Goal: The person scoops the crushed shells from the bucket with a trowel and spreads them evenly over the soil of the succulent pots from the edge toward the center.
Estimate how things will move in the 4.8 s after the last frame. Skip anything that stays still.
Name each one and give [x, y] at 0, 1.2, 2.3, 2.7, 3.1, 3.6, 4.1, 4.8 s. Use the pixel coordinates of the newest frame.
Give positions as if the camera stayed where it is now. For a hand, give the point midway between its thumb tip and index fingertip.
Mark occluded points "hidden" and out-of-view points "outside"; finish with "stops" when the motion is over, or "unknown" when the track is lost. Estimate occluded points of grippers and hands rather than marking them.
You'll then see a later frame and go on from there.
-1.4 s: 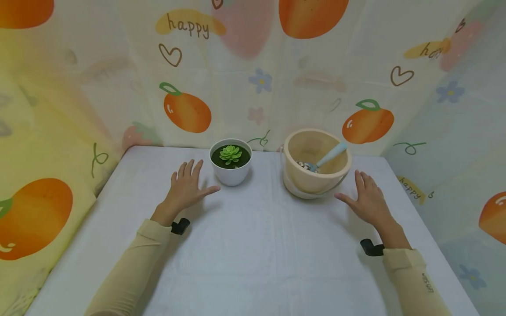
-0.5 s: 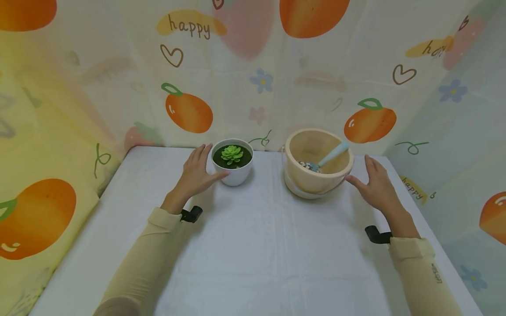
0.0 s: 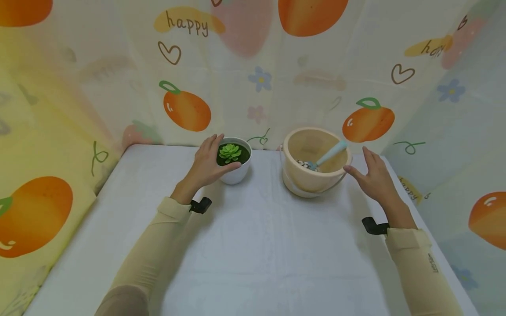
light blue trowel: [323, 158] [323, 158] [323, 158] [325, 157] [325, 157] [318, 152] [313, 152] [319, 154]
left hand: [228, 149] [261, 145] [281, 151] [285, 150] stops
right hand: [349, 156] [340, 147] [336, 145] [334, 143] [335, 144] [320, 137] [309, 142] [314, 148]

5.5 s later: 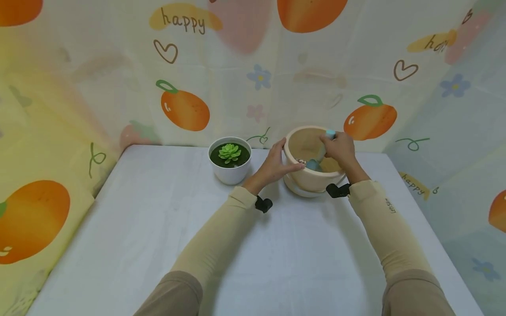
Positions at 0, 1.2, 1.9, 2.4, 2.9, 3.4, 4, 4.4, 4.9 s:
light blue trowel: [320, 154] [313, 151] [314, 153] [314, 152] [318, 149] [320, 148] [324, 144] [335, 144] [338, 142]
right hand: [319, 140] [310, 141] [309, 142] [312, 138] [323, 132] [328, 130] [341, 125] [354, 126] [359, 125]

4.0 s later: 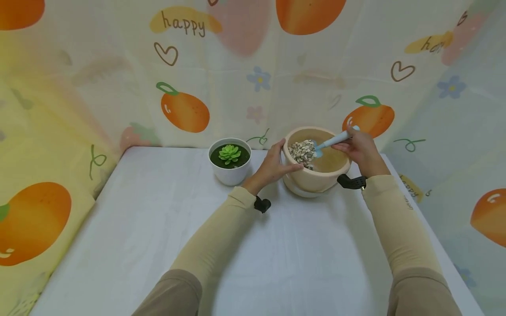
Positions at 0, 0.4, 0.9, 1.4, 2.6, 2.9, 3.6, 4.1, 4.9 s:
light blue trowel: [323, 145] [333, 144] [337, 142] [338, 143] [337, 139] [335, 137] [329, 134] [319, 132] [297, 130]
left hand: [288, 152] [288, 152] [287, 152] [286, 152] [280, 149] [276, 147] [263, 144] [255, 142] [240, 140]
right hand: [339, 125] [353, 127] [357, 126] [359, 127] [359, 123] [358, 122] [351, 117] [340, 115] [317, 114]

